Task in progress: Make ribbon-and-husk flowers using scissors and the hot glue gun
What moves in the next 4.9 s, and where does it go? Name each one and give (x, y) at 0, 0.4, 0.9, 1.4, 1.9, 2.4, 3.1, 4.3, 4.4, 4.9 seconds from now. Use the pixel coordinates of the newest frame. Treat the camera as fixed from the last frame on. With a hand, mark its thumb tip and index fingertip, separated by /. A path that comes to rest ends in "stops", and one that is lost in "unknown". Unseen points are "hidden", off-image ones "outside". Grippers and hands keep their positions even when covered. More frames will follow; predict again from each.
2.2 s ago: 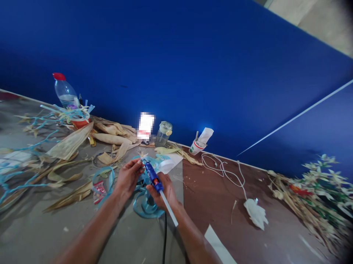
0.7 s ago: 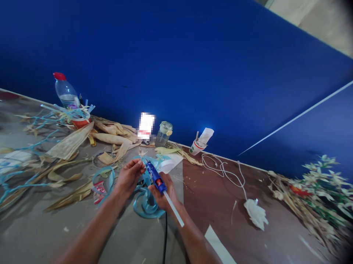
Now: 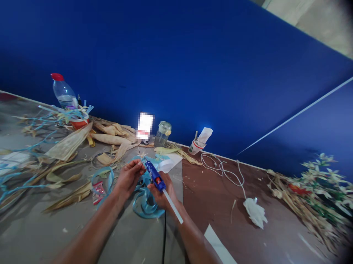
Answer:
blue hot glue gun: (156, 177) (154, 180) (161, 185) (152, 192) (148, 181) (157, 188) (164, 199) (168, 195) stops
right hand: (150, 183)/(155, 183) (149, 186)/(155, 187) (164, 191)/(166, 189) (150, 196)/(155, 193) (146, 186)/(151, 186) (156, 194)/(161, 192) (172, 206)/(170, 197) (149, 163)/(149, 154) (148, 163)/(148, 157) (147, 163)/(145, 164)

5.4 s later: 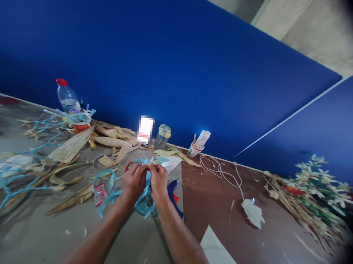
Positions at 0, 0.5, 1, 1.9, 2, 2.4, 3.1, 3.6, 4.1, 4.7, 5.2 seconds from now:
small husk flower on a stem: (151, 162) (151, 163) (149, 165) (146, 163) (148, 163) (147, 163) (143, 162) (145, 162) (146, 162) (144, 162) (143, 164)
left hand: (149, 170)/(150, 169) (144, 163)/(148, 164) (149, 168)/(149, 166) (147, 166)/(146, 165) (148, 166)/(147, 165) (149, 168)/(149, 165) (146, 165)/(147, 163) (148, 165)/(147, 166) (149, 165)/(147, 167) (147, 168)/(143, 165) (146, 170)/(145, 164)
right hand: (151, 163)/(148, 167) (151, 166)/(150, 169) (148, 168)/(147, 170) (149, 168)/(147, 168) (150, 168)/(148, 168) (150, 168)/(147, 169) (151, 165)/(148, 169) (153, 165)/(150, 170) (152, 166)/(150, 173) stops

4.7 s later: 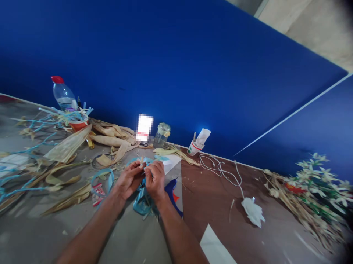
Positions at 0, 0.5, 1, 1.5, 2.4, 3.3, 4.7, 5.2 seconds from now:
right hand: (148, 168)/(144, 174) (148, 166)/(146, 174) (148, 166)/(145, 174) (147, 167)/(145, 175) (140, 172)/(140, 176) (146, 168)/(143, 170) stops

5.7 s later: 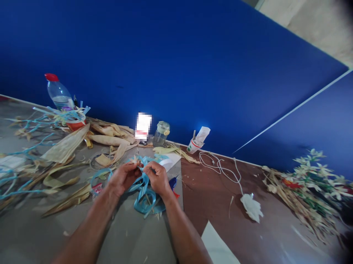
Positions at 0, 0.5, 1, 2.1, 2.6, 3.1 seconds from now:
right hand: (145, 168)/(144, 174) (144, 170)/(142, 175) (144, 169)/(143, 174) (161, 171)/(162, 164) (170, 203)/(175, 192) (178, 194)/(177, 188)

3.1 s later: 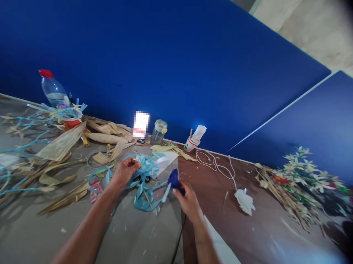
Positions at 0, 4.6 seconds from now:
blue hot glue gun: (175, 181) (161, 185)
right hand: (175, 190)/(175, 185) (157, 194)/(160, 194)

